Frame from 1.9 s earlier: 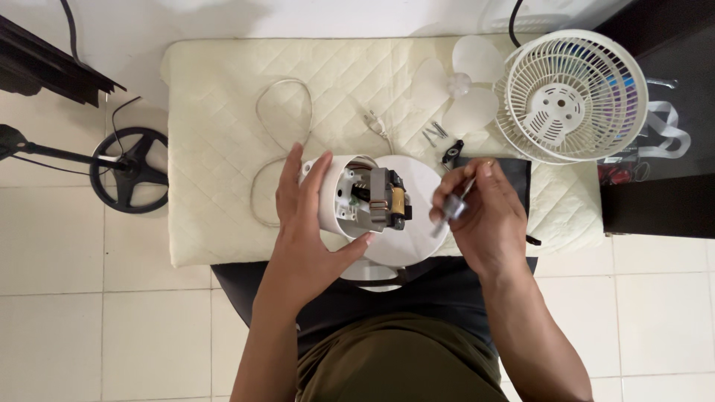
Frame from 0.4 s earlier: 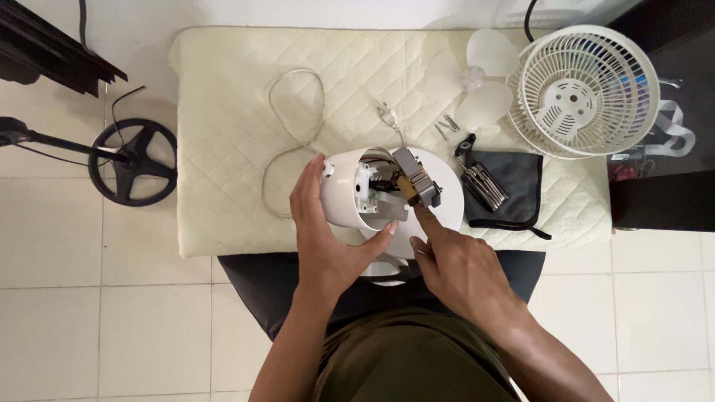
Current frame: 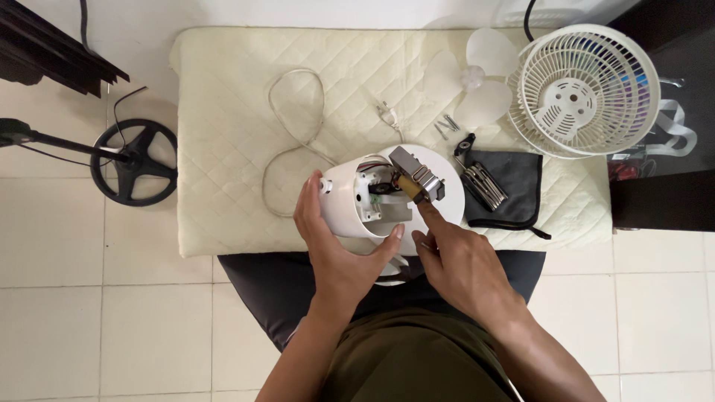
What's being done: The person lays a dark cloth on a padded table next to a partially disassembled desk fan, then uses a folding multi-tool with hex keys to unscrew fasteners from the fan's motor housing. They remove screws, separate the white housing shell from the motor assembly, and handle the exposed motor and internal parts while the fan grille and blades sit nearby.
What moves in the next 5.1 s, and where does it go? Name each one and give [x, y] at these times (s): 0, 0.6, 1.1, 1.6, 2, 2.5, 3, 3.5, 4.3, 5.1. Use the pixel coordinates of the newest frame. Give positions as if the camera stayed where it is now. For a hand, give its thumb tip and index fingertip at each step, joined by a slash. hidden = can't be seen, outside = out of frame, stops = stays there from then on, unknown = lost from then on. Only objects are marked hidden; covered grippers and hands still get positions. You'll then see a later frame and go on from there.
white fan motor housing: [355, 199] [354, 203] [356, 202] [350, 195] [348, 200] [356, 202] [350, 192] [349, 193] [348, 199] [344, 212]
metal rotor with shaft: [416, 255] [407, 257] [400, 259] [398, 254] [399, 247] [403, 258] [403, 253] [403, 251] hidden [419, 110]
motor stator with yellow coil: [416, 176] [412, 188] [417, 188] [414, 186] [414, 192] [413, 194] [414, 191] [412, 193] [410, 191] [404, 202]
left hand: [398, 228]/[314, 178] [396, 235]/[318, 178] [396, 239]/[318, 178] [392, 239]/[315, 171] [388, 241]/[316, 175] [395, 247]/[320, 178] [347, 221]/[317, 174] [324, 215]/[351, 190] [346, 233]/[323, 167] [293, 221]/[301, 183]
right hand: [418, 240]/[421, 203] [400, 238]/[388, 182] [397, 240]/[389, 193] [392, 240]/[388, 190] [392, 251]/[383, 193] [401, 262]/[380, 217] [396, 258]/[386, 223] [403, 260]/[374, 208] [506, 177]/[498, 170] [427, 106]/[430, 105]

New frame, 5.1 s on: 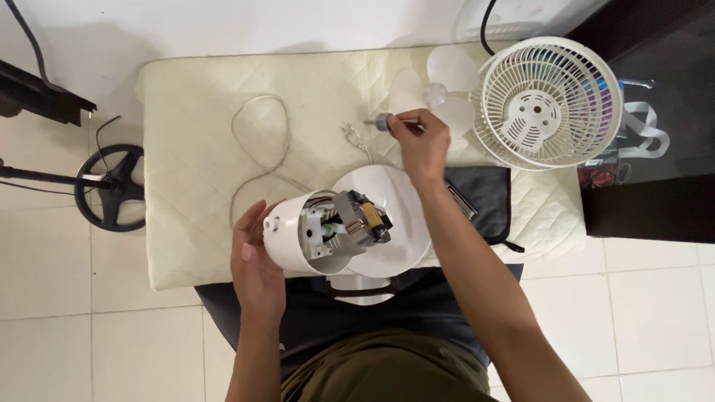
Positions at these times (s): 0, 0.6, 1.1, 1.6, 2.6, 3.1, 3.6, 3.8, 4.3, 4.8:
white fan motor housing: [302, 232] [301, 235] [294, 228] [294, 228] [321, 227] [317, 238] [313, 241] stops
folding hex key multi-tool: [461, 202] [451, 190] [455, 188] [449, 210] [480, 240] [356, 261] [319, 234] [294, 248] [284, 230] [267, 246]
left hand: [247, 244]/[261, 204] [252, 229]/[262, 209] [299, 298]/[286, 269] [333, 289]/[293, 257] [344, 264]/[305, 198] [358, 269]/[317, 211] [353, 268]/[315, 212] [353, 268]/[316, 210] [353, 264]/[312, 206] [355, 263]/[318, 205]
right hand: [391, 118]/[395, 116] [441, 190]/[462, 167] [447, 201]/[466, 177] [456, 213]/[450, 194] [483, 268]/[510, 206] [354, 311]/[408, 199] [327, 278]/[357, 177] [305, 275]/[306, 177] [313, 241]/[282, 175] [272, 270]/[276, 207]

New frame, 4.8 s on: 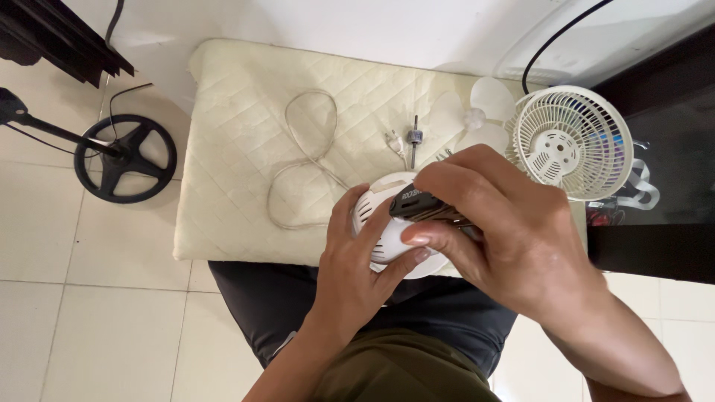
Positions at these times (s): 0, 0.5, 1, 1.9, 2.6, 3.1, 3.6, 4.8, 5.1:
folding hex key multi-tool: [428, 205] [436, 217] [414, 208] [424, 189] [438, 210] [437, 231] [448, 218] [420, 218] [418, 217]
left hand: [427, 252]/[397, 195] [420, 251]/[399, 195] [392, 224]/[381, 196] [401, 222]/[393, 202] [407, 234]/[397, 205] [405, 234]/[401, 209] [407, 232]/[399, 207] [404, 230]/[395, 197] [408, 231]/[397, 199]
right hand: [403, 234]/[426, 177] [403, 245]/[406, 222] [389, 217]/[405, 180] [408, 227]/[406, 163] [408, 230]/[431, 183] [424, 260]/[429, 223] [425, 235]/[432, 191] [429, 237]/[408, 189] [400, 257]/[399, 196]

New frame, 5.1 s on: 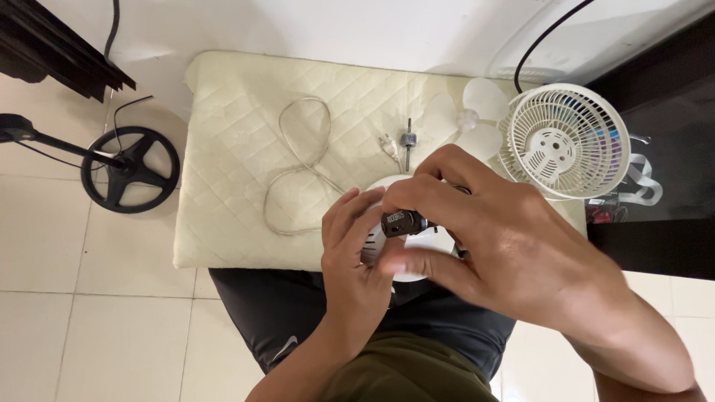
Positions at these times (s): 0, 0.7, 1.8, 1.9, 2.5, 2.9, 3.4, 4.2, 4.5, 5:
folding hex key multi-tool: [408, 222] [437, 208] [423, 198] [428, 201] [421, 207] [427, 209] [426, 212] [427, 211] [426, 203] [417, 205]
right hand: [390, 262]/[388, 201] [402, 235]/[415, 197] [428, 212]/[397, 185] [435, 214]/[397, 195] [399, 226]/[416, 179] [400, 230]/[429, 186] [402, 240]/[416, 196] [398, 236]/[405, 190] [400, 236]/[406, 161] [405, 228]/[405, 175]

